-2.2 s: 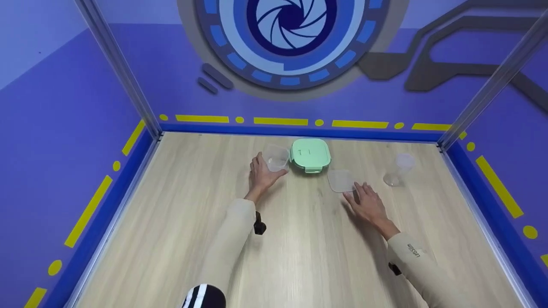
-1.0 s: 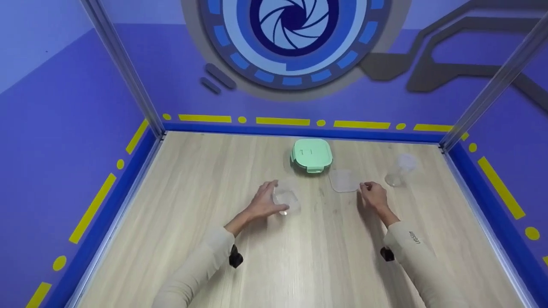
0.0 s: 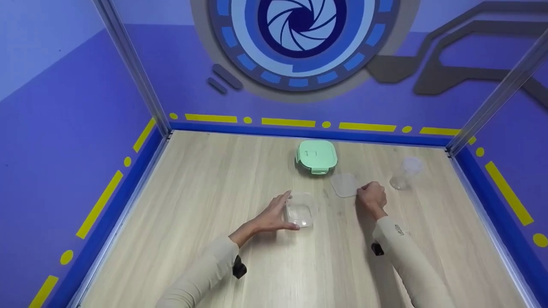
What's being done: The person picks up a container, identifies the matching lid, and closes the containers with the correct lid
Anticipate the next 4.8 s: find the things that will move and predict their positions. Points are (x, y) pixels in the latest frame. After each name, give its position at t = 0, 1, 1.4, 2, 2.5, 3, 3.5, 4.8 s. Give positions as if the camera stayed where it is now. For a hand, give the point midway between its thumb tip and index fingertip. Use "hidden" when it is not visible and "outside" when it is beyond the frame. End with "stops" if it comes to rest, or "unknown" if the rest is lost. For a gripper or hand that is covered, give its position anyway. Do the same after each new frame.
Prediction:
translucent square lid: (345, 184) (349, 186) (349, 187) (327, 187) (309, 195) (311, 198) stops
right hand: (365, 193) (365, 191) (362, 190) (341, 193) (324, 206) (324, 212) (326, 199) (314, 207)

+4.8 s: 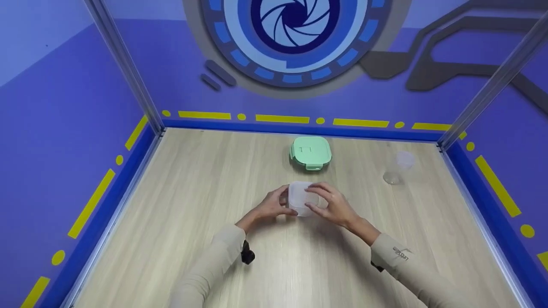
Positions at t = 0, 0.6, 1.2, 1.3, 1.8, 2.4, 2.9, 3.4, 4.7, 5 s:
right hand: (309, 202) (308, 200) (310, 197) (310, 198) (316, 196) (312, 194) (313, 193) (306, 189) stops

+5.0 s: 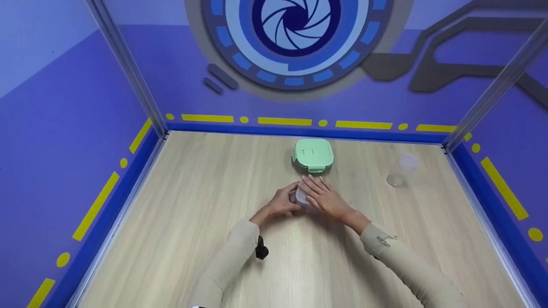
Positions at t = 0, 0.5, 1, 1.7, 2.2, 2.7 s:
clear square plastic container: (304, 198) (304, 198) (303, 199) (296, 202) (268, 184) hidden
translucent square lid: (307, 191) (307, 191) (305, 192) (296, 195) (267, 178) hidden
left hand: (306, 198) (306, 197) (305, 198) (292, 202) (265, 187) unknown
right hand: (307, 194) (304, 199) (304, 201) (321, 209) (347, 204) unknown

